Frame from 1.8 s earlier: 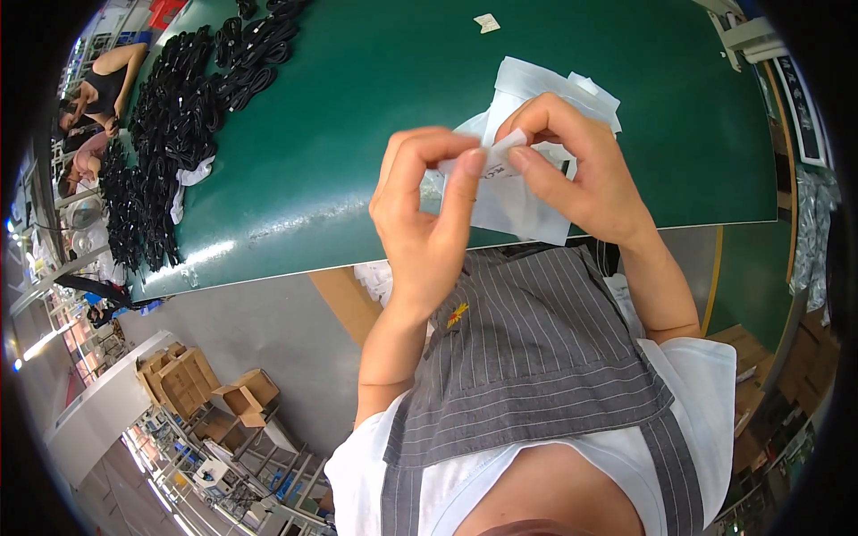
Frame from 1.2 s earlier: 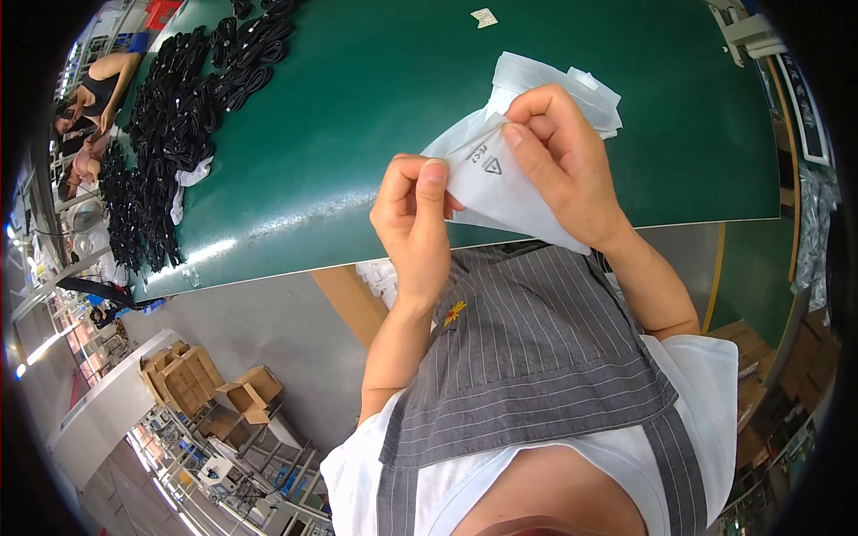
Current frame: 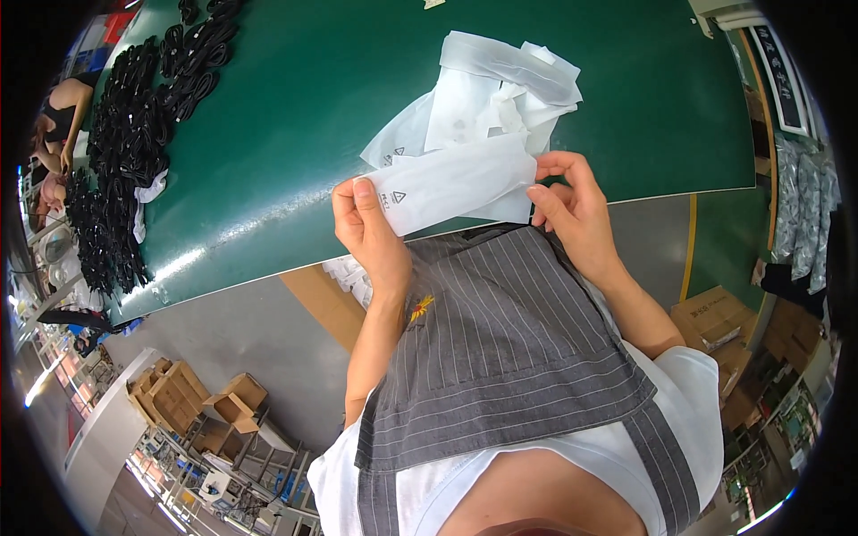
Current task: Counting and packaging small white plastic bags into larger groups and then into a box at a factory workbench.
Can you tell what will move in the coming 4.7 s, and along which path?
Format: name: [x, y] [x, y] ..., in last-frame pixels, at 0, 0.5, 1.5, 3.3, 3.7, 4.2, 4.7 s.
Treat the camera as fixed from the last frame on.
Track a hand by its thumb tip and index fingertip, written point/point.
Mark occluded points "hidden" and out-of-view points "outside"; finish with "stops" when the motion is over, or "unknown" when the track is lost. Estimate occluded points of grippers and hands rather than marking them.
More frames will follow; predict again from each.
small white plastic bag: [450, 181] [461, 189] [481, 202] stops
small white plastic bag: [457, 110] [457, 110] [457, 110] [457, 110] [457, 110] [457, 110] [456, 155]
left hand: [358, 183]/[375, 186] [368, 188]/[380, 188] [432, 187]/[425, 177] [444, 187]/[445, 174] [442, 189]/[440, 168] [424, 135]/[432, 124] [407, 138]/[413, 128]
right hand: [529, 190]/[539, 174] [552, 179]/[551, 167] [539, 197]/[540, 181] [535, 224]/[554, 216] [560, 205]/[572, 202] [495, 153]/[480, 112] [475, 136]/[481, 118]

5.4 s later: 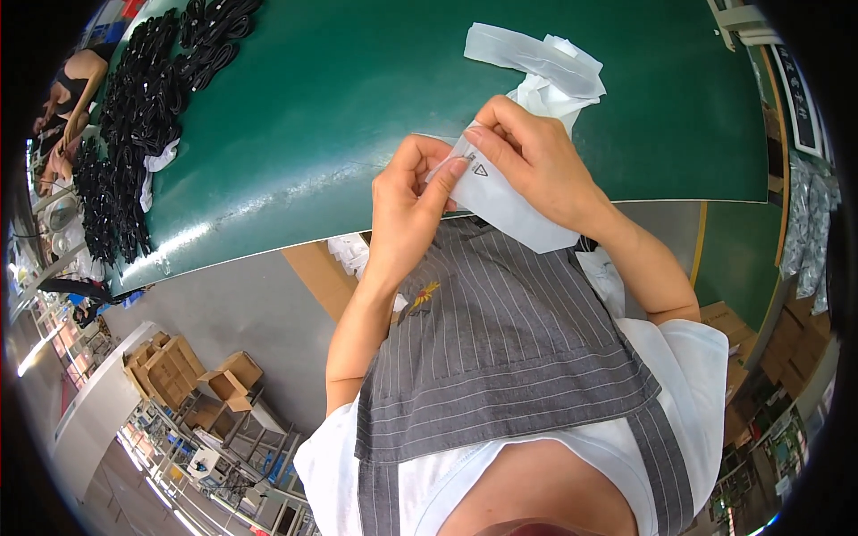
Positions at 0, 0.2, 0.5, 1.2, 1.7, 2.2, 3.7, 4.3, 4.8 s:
small white plastic bag: [509, 198] [488, 189] [511, 182] [502, 189] [502, 189] hidden hidden hidden hidden
small white plastic bag: hidden [499, 120] [499, 120] [470, 120] [497, 171] [476, 165] hidden hidden hidden
small white plastic bag: hidden hidden hidden hidden hidden [505, 89] [506, 179] [512, 204] [491, 184]
small white plastic bag: hidden hidden hidden hidden hidden hidden [569, 61] [569, 61] [560, 106]
left hand: [458, 161]/[450, 159] [421, 157]/[423, 161] [414, 190]/[411, 187] [465, 147]/[443, 122] [431, 149]/[434, 151] [412, 159]/[417, 154] [443, 135]/[445, 138] [451, 149]/[444, 141] [405, 157]/[403, 144]
right hand: [472, 141]/[485, 140] [500, 189]/[510, 179] [553, 181]/[565, 169] [491, 107]/[500, 98] [464, 123]/[464, 112] [481, 133]/[486, 130] [484, 127]/[492, 116] [479, 164]/[491, 156] [575, 141]/[571, 126]

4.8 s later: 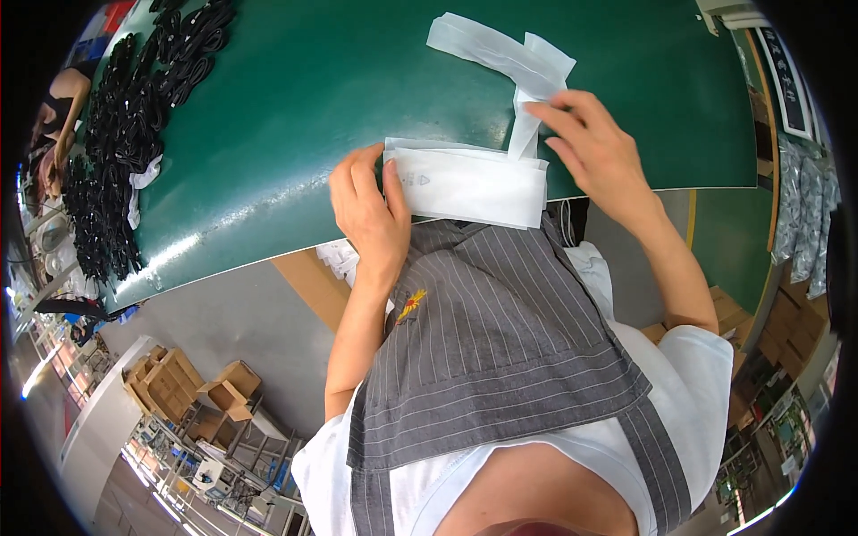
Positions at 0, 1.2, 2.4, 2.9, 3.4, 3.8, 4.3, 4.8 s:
small white plastic bag: [534, 102] [447, 195] [470, 162] [432, 178] stops
long translucent plastic bag: [493, 50] [493, 50] [442, 83] [483, 156] stops
bunch of crumpled white plastic bags: hidden hidden hidden hidden hidden [341, 208] [342, 211] [334, 256]
left hand: [381, 162]/[378, 149] [384, 160]/[374, 163] [446, 173]/[439, 155] [336, 247]/[326, 245] [354, 232]/[329, 233] [364, 204]/[335, 211] [355, 223]/[351, 217] [340, 280]/[339, 274]
right hand: [554, 136]/[549, 121] [506, 178]/[492, 164] [483, 109]/[453, 50] [289, 226]/[251, 219] [245, 250]/[211, 249] [255, 253]/[213, 244] [257, 257]/[220, 248] [245, 255]/[211, 260]

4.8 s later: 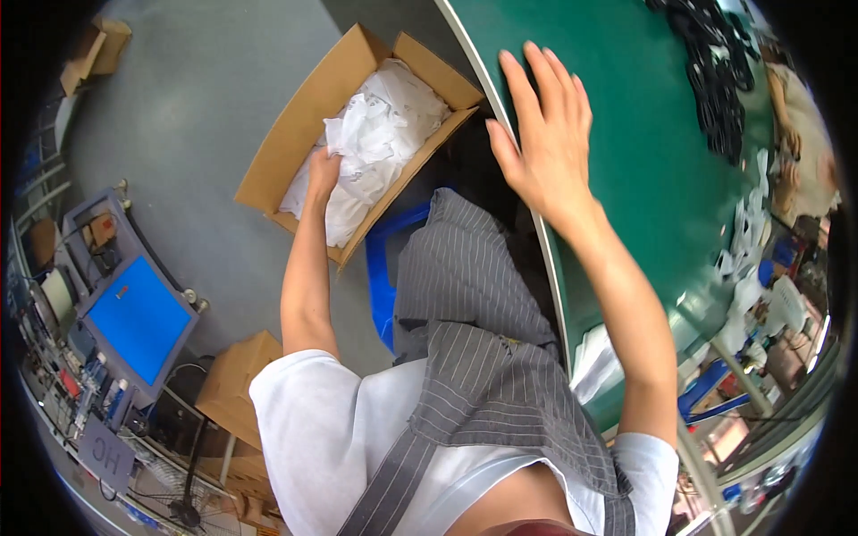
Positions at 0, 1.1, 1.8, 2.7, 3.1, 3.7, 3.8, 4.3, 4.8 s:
bunch of crumpled white plastic bags: [365, 134] [657, 316] [646, 309] [691, 325] [687, 365] [666, 365] [663, 362] [681, 388] [686, 391]
small white plastic bag: hidden [641, 284] [621, 250] [713, 219] [680, 279] [682, 315] [682, 318] [644, 362] [673, 376]
small white plastic bag: hidden hidden hidden [654, 295] [629, 344] [632, 373] [631, 378] [607, 399] [631, 406]
left hand: [338, 154]/[342, 148] [634, 300]/[644, 309] [632, 302]/[638, 305] [714, 250]/[711, 246] [690, 286]/[689, 280] [689, 336]/[688, 304] [689, 341]/[688, 310] [654, 371]/[662, 355] [683, 369]/[679, 367]
right hand: [503, 123]/[511, 58] [649, 356]/[662, 342] [626, 323]/[671, 297] [686, 319]/[687, 305] [682, 366]/[676, 353] [658, 365]/[655, 350] [654, 362]/[651, 350] [675, 383]/[667, 377] [678, 385]/[673, 374]

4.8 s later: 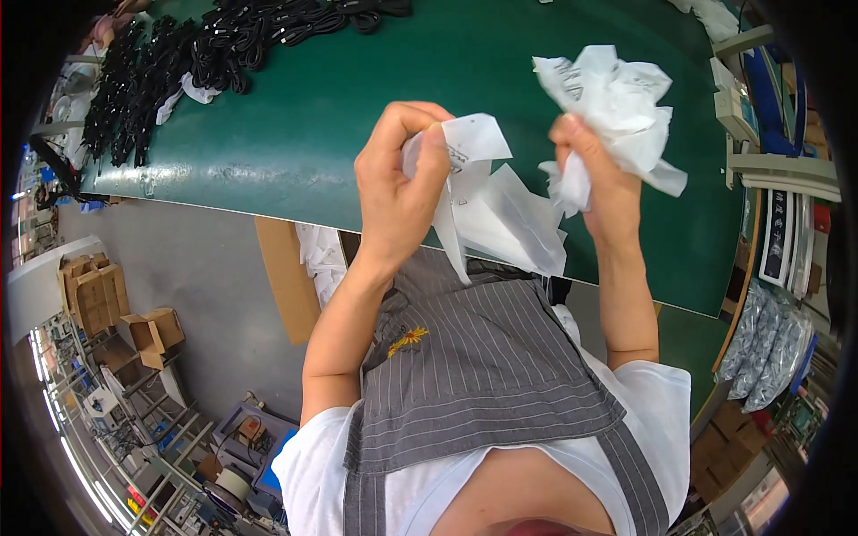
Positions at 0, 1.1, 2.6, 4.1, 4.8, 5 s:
bunch of crumpled white plastic bags: [610, 110] [533, 104] [552, 177] [528, 209] [539, 189] [491, 175]
small white plastic bag: [463, 145] [481, 181] [454, 184] [467, 206] [459, 201] hidden
small white plastic bag: [450, 239] [445, 277] [428, 240] [421, 272] [426, 248] [447, 217]
left hand: [443, 127]/[439, 134] [456, 175]/[439, 184] [382, 146]/[397, 156] [446, 193]/[440, 175] [415, 165]/[421, 151] [390, 142]/[403, 125]
right hand: [564, 125]/[552, 126] [500, 150]/[501, 127] [519, 206]/[525, 180] [534, 223]/[545, 202] [508, 215]/[500, 198] [452, 210]/[455, 183]

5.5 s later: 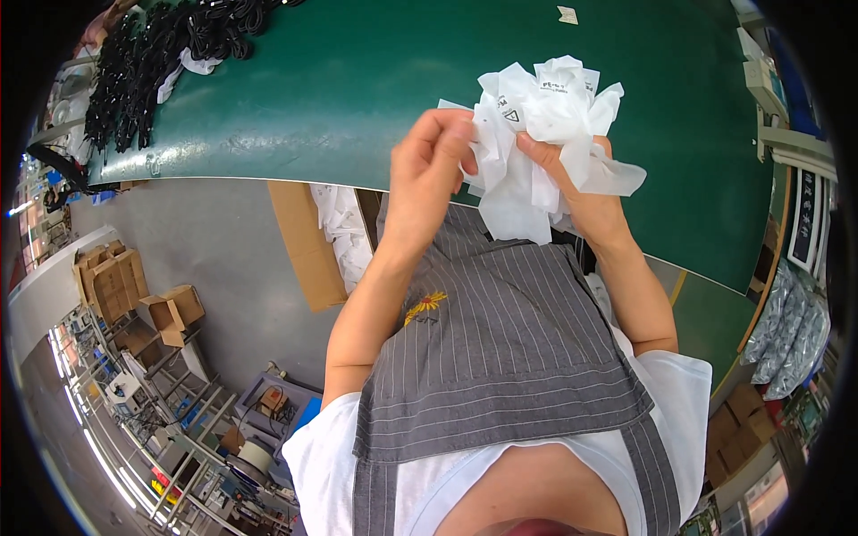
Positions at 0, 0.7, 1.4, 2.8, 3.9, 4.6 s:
bunch of crumpled white plastic bags: [560, 118] [550, 117] [552, 128] [614, 120] [605, 112] [562, 126]
small white plastic bag: [507, 181] [503, 186] [489, 152] [495, 184] hidden hidden
small white plastic bag: hidden hidden hidden [514, 134] [510, 161] hidden
left hand: [468, 125]/[473, 123] [480, 122]/[472, 120] [418, 114]/[415, 107] [454, 90]/[468, 92] [467, 121]/[473, 103] [486, 123]/[478, 105]
right hand: [521, 139]/[519, 131] [517, 155]/[519, 131] [554, 148]/[556, 116] [597, 126]/[582, 113] [556, 131]/[550, 118] [525, 167]/[529, 126]

